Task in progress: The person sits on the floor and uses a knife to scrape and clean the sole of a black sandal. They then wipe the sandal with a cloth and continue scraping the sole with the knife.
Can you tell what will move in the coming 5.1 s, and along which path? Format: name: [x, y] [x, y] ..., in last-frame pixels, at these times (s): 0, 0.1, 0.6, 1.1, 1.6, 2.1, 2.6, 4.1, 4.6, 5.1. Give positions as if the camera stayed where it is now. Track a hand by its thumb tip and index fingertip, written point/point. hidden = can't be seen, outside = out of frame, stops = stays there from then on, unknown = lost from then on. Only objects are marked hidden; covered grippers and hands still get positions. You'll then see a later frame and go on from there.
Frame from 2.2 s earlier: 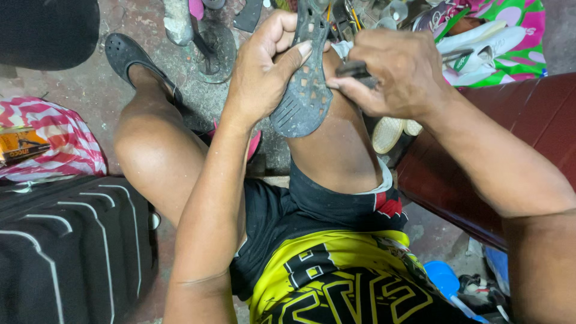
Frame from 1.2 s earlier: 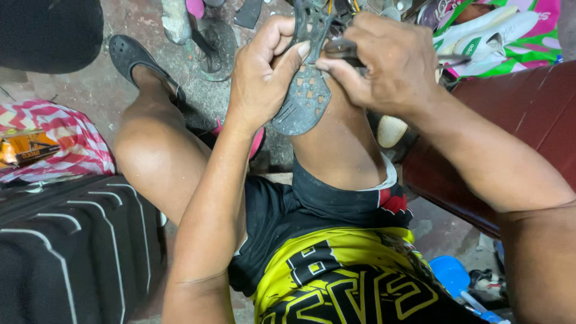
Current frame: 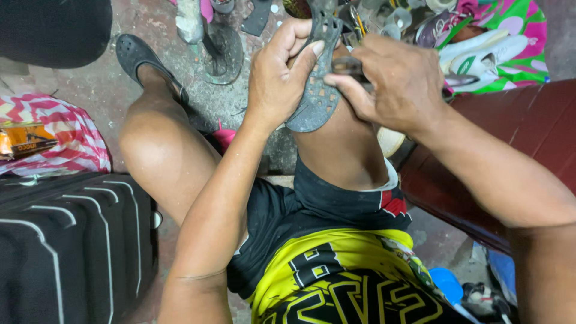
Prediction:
black perforated sandal sole: [320, 63] [319, 69] [320, 67] [321, 68] [323, 74] [326, 76] [322, 79] [322, 72] [320, 77] [319, 81]
dark metal pincer-like hand tool: [352, 67] [349, 79] [350, 74] [360, 82] [363, 94] [364, 92] [362, 92] [344, 82] [346, 101] [340, 100]
left hand: [319, 47]/[320, 29] [318, 47]/[319, 32] [316, 47]/[316, 32] [324, 48]/[326, 31] [332, 49]/[322, 34] [331, 51]/[322, 41] [329, 52]/[319, 42] [324, 51]/[319, 40] [325, 51]/[316, 43] [323, 51]/[314, 47]
right hand: [327, 87]/[352, 72] [327, 89]/[353, 78] [333, 92]/[362, 86] [337, 94]/[365, 85] [339, 95]/[367, 89] [350, 97]/[373, 90] [342, 98]/[365, 92] [332, 100]/[355, 86] [327, 109]/[360, 101] [330, 108]/[358, 100]

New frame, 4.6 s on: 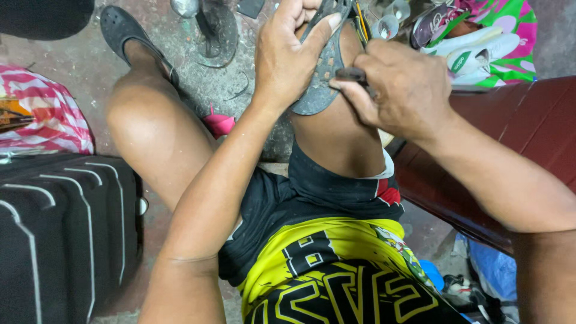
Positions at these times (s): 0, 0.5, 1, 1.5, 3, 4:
dark metal pincer-like hand tool: [355, 75] [349, 73] [358, 62] [376, 49] [374, 26] [375, 24]
left hand: [335, 20]/[326, 12] [333, 21]/[323, 16] [323, 10]/[323, 5] [330, 16]/[327, 7] outside/[317, 9] outside/[311, 7]
right hand: [334, 83]/[369, 76] [338, 82]/[367, 74] [335, 70]/[367, 63] [354, 66]/[380, 61] [347, 42]/[369, 34] [349, 46]/[374, 36]

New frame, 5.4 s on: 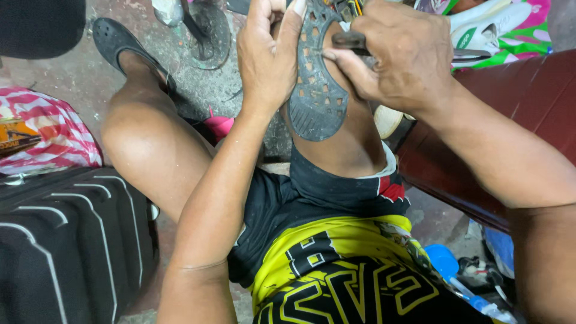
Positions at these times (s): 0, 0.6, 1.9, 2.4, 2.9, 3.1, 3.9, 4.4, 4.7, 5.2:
black perforated sandal sole: [311, 58] [314, 58] [313, 59] [301, 54] [298, 48] [297, 51] [314, 44] [317, 49] stops
dark metal pincer-like hand tool: [353, 40] [352, 42] [355, 34] [338, 38] [332, 19] [329, 34] [347, 41] [362, 41] [367, 37] [371, 51]
left hand: [298, 3]/[291, 14] [308, 4]/[295, 11] [306, 12]/[297, 15] [303, 3]/[298, 22] outside/[298, 9] outside/[302, 13] outside/[297, 8] [302, 5]/[295, 12] [302, 9]/[295, 21] [299, 16]/[287, 24]
right hand: [335, 58]/[361, 47] [338, 63]/[360, 47] [335, 56]/[359, 40] [322, 56]/[348, 40] [314, 48]/[349, 23] [312, 54]/[346, 34] [325, 59]/[348, 43] [335, 55]/[361, 46] [341, 58]/[367, 49] [345, 62]/[366, 53]

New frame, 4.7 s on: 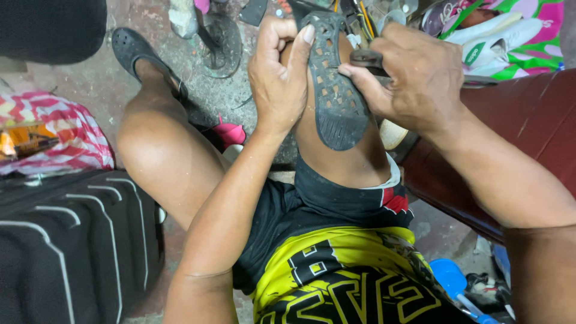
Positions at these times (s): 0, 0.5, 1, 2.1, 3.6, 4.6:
black perforated sandal sole: [327, 65] [327, 68] [328, 66] [328, 73] [326, 83] [323, 82]
dark metal pincer-like hand tool: [370, 59] [373, 72] [369, 68] [369, 71] [370, 100] [354, 103]
left hand: [309, 31]/[301, 42] [306, 37]/[295, 44] [319, 31]/[309, 29] [326, 34]/[311, 29] [317, 41]/[307, 40] [305, 41]/[297, 45]
right hand: [345, 78]/[370, 70] [348, 82]/[369, 74] [341, 80]/[365, 74] [343, 84]/[375, 74] [350, 106]/[380, 98] [332, 109]/[361, 104]

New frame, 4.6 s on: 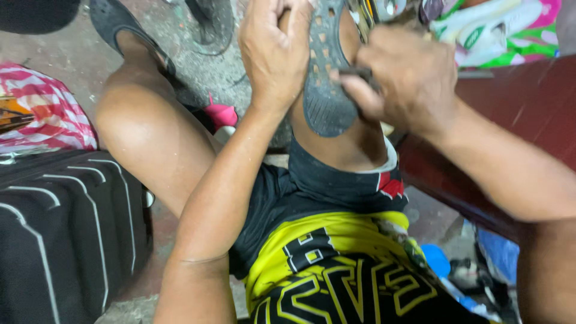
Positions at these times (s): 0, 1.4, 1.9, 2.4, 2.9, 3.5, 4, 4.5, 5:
black perforated sandal sole: [324, 47] [322, 44] [322, 39] [322, 50] [324, 46] [320, 47] [321, 41] [310, 36] [319, 45]
dark metal pincer-like hand tool: [358, 72] [346, 70] [342, 78] [342, 76] [339, 83] [361, 73] [365, 86] [366, 56] [346, 4]
left hand: outside/[295, 0] outside/[291, 5] outside/[287, 3] [304, 1]/[289, 11] outside/[291, 14] outside/[290, 3] outside [282, 20]/[272, 7] outside
right hand: [333, 79]/[367, 72] [331, 83]/[360, 68] [332, 88]/[356, 75] [338, 83]/[363, 71] [331, 90]/[354, 73] [338, 88]/[369, 75] [342, 97]/[375, 82] [338, 74]/[372, 55] [322, 27]/[364, 7]

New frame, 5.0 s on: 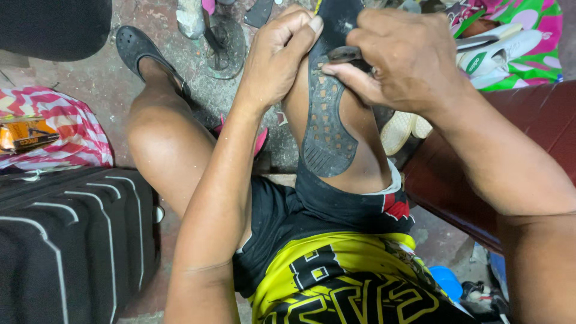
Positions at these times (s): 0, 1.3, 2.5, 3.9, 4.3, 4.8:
dark metal pincer-like hand tool: [348, 55] [363, 59] [355, 95] [375, 66] [370, 63] [369, 66]
left hand: [321, 23]/[303, 43] [326, 35]/[314, 44] [330, 39]/[322, 43] [331, 43]/[322, 46] [334, 46]/[322, 49] [329, 44]/[315, 51]
right hand: [327, 73]/[364, 57] [342, 73]/[362, 59] [343, 111]/[364, 90] [352, 80]/[381, 68] [348, 80]/[378, 66] [342, 80]/[376, 71]

